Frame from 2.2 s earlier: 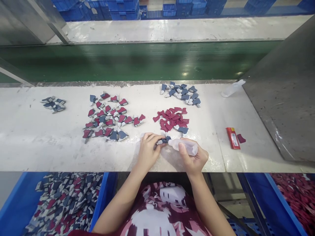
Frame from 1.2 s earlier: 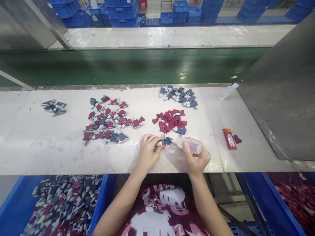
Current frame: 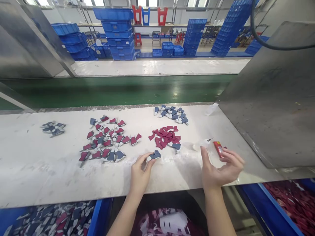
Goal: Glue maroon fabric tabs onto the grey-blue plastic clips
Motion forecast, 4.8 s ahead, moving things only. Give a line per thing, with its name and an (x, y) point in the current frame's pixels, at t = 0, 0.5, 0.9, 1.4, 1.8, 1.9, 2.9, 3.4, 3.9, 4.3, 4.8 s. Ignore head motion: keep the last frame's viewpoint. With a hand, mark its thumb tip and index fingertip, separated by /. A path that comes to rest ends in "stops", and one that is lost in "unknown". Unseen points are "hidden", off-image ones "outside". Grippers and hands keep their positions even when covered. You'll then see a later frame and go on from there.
grey-blue plastic clip: (154, 155) (153, 157) (158, 157) (162, 160) (164, 160) (165, 161) (169, 165) (172, 164) (169, 165) (167, 163) (168, 169)
maroon fabric tab: hidden (167, 140) (163, 160) (163, 162) (163, 163) (164, 164) (169, 170) (171, 170) (172, 166) (169, 165) (169, 167)
left hand: (153, 159)/(154, 154) (152, 160)/(153, 155) (158, 162)/(157, 155) (162, 164)/(163, 157) (165, 168)/(165, 157) (167, 168)/(167, 159) (167, 171)/(169, 162) (169, 172)/(173, 164) (168, 170)/(169, 163) (169, 170)/(169, 160) (168, 168)/(170, 165)
right hand: (198, 147)/(218, 147) (169, 143)/(164, 141) (167, 155)/(166, 154) (166, 158)/(167, 159) (167, 160)/(169, 164) (168, 161)/(170, 165) (173, 169)/(168, 157) (175, 167)/(169, 159) (173, 168)/(168, 154) (171, 164)/(166, 157) (170, 170)/(170, 166)

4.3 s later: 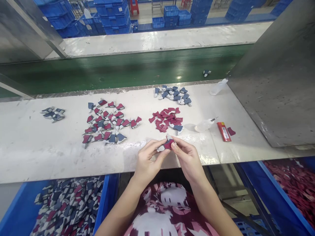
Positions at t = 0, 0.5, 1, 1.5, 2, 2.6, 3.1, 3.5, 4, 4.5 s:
translucent glue bottle: (204, 125) (204, 125) (204, 125) (204, 125) (204, 125) (204, 125) (204, 125) (204, 125) (203, 125) (206, 138)
grey-blue plastic clip: (166, 144) (167, 149) (167, 148) (164, 144) (164, 144) (161, 146) (156, 143) (109, 109) hidden hidden
maroon fabric tab: (168, 145) (168, 147) (169, 146) (167, 146) (167, 148) (165, 148) (157, 146) hidden hidden hidden
grey-blue plastic clip: (207, 73) (207, 73) (207, 73) (207, 73) (207, 73) (207, 73) (207, 73) (207, 73) (207, 73) (161, 64)
left hand: (168, 150)/(168, 141) (167, 148)/(169, 145) (170, 148)/(170, 145) (166, 147)/(165, 142) (165, 147)/(169, 144) (161, 148)/(165, 145) (155, 144)/(160, 146) (117, 118)/(119, 120) (151, 80)/(147, 77) (151, 80)/(151, 79)
right hand: (170, 144)/(166, 138) (169, 150)/(169, 146) (172, 148)/(168, 149) (173, 147)/(170, 142) (171, 146)/(168, 144) (170, 145)/(162, 143) (162, 143)/(157, 145) (195, 138)/(195, 132) (188, 130)/(193, 121) (193, 136)/(205, 130)

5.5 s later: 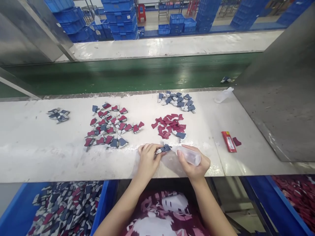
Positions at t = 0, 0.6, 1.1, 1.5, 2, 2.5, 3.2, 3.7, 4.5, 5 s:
translucent glue bottle: (190, 155) (188, 154) (193, 157) (186, 156) (184, 154) (183, 154) (185, 155) (213, 135) (213, 128) (213, 128)
grey-blue plastic clip: (226, 80) (226, 80) (226, 80) (226, 80) (226, 80) (226, 80) (226, 80) (226, 80) (165, 80) (161, 96)
left hand: (162, 152)/(163, 149) (162, 152)/(163, 150) (163, 152)/(163, 150) (162, 152)/(163, 150) (162, 152)/(163, 150) (162, 152)/(163, 150) (161, 152)/(163, 150) (163, 149)/(162, 137) (162, 84)/(162, 84) (158, 96)/(160, 99)
right hand: (178, 151)/(182, 147) (179, 149)/(183, 147) (183, 151)/(185, 151) (178, 151)/(180, 150) (175, 151)/(178, 148) (174, 151)/(177, 148) (178, 151)/(178, 150) (207, 134)/(222, 132) (180, 121)/(176, 121) (181, 120)/(181, 121)

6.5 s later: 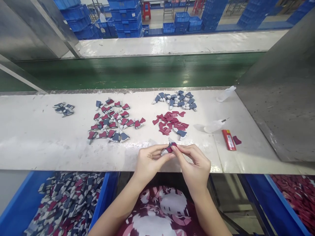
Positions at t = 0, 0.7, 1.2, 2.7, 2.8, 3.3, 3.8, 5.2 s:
grey-blue plastic clip: (170, 147) (172, 147) (174, 148) (172, 148) (172, 148) (172, 150) (170, 153) (161, 148)
maroon fabric tab: (170, 149) (174, 151) (178, 152) (177, 149) (177, 149) (175, 149) (172, 151) (162, 150)
left hand: (174, 155)/(170, 146) (175, 154)/(172, 146) (177, 154)/(174, 146) (174, 153)/(171, 147) (174, 154)/(171, 147) (173, 153)/(174, 149) (175, 155)/(174, 152) (159, 149)/(158, 143)
right hand: (175, 149)/(175, 149) (181, 149)/(174, 140) (179, 151)/(176, 142) (175, 151)/(173, 143) (175, 150)/(173, 144) (173, 156)/(180, 141) (176, 154)/(171, 152) (168, 151)/(165, 145)

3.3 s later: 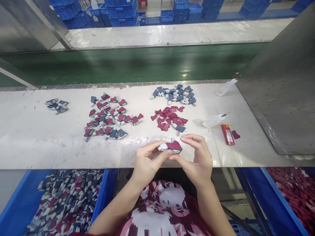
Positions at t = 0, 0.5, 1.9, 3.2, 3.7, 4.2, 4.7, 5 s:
translucent glue bottle: (213, 121) (213, 121) (213, 121) (225, 140) (217, 140) (215, 137) (218, 140) (214, 146)
grey-blue plastic clip: (170, 147) (169, 150) (159, 144) hidden hidden hidden hidden hidden
grey-blue plastic clip: (156, 93) (156, 93) (156, 93) (156, 93) (156, 93) (156, 93) (159, 97) (162, 137)
maroon fabric tab: (174, 146) (170, 147) (161, 147) hidden hidden hidden hidden hidden
grey-blue plastic clip: (180, 129) (180, 129) (180, 129) (180, 137) (99, 109) (112, 96) hidden hidden
left hand: (172, 150)/(172, 145) (174, 152)/(173, 148) (158, 146)/(156, 140) (173, 136)/(181, 133) (101, 114)/(101, 107) (115, 94)/(114, 88) (155, 99)/(157, 97) (158, 136)/(161, 134)
right hand: (171, 152)/(179, 138) (174, 151)/(169, 148) (167, 147)/(163, 141) (204, 136)/(227, 133) (202, 134)/(220, 129) (199, 134)/(214, 128) (201, 136)/(211, 129) (199, 141)/(206, 134)

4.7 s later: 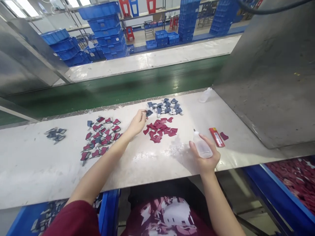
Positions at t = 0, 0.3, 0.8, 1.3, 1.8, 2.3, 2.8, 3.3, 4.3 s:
translucent glue bottle: (202, 146) (200, 152) (173, 154) (171, 153) (176, 154) (175, 156) (168, 155) (179, 151) (195, 129)
grey-blue plastic clip: (148, 113) (155, 149) (155, 152) stops
grey-blue plastic clip: hidden hidden (184, 90) (184, 90) (184, 90) (184, 90) (184, 90) (184, 90) (162, 86)
left hand: (145, 115)/(147, 113) (152, 150)/(154, 147) (155, 155)/(155, 152) (155, 156)/(155, 152) (156, 155)/(155, 152) (156, 156)/(155, 151) (156, 155)/(155, 152) (158, 156)/(156, 153) (158, 90)/(156, 88)
right hand: (190, 143)/(198, 136) (189, 148)/(194, 141) (166, 152)/(168, 147) (164, 151)/(166, 147) (169, 151)/(171, 149) (168, 153)/(170, 151) (161, 153)/(163, 150) (172, 148)/(175, 144) (163, 126)/(165, 124)

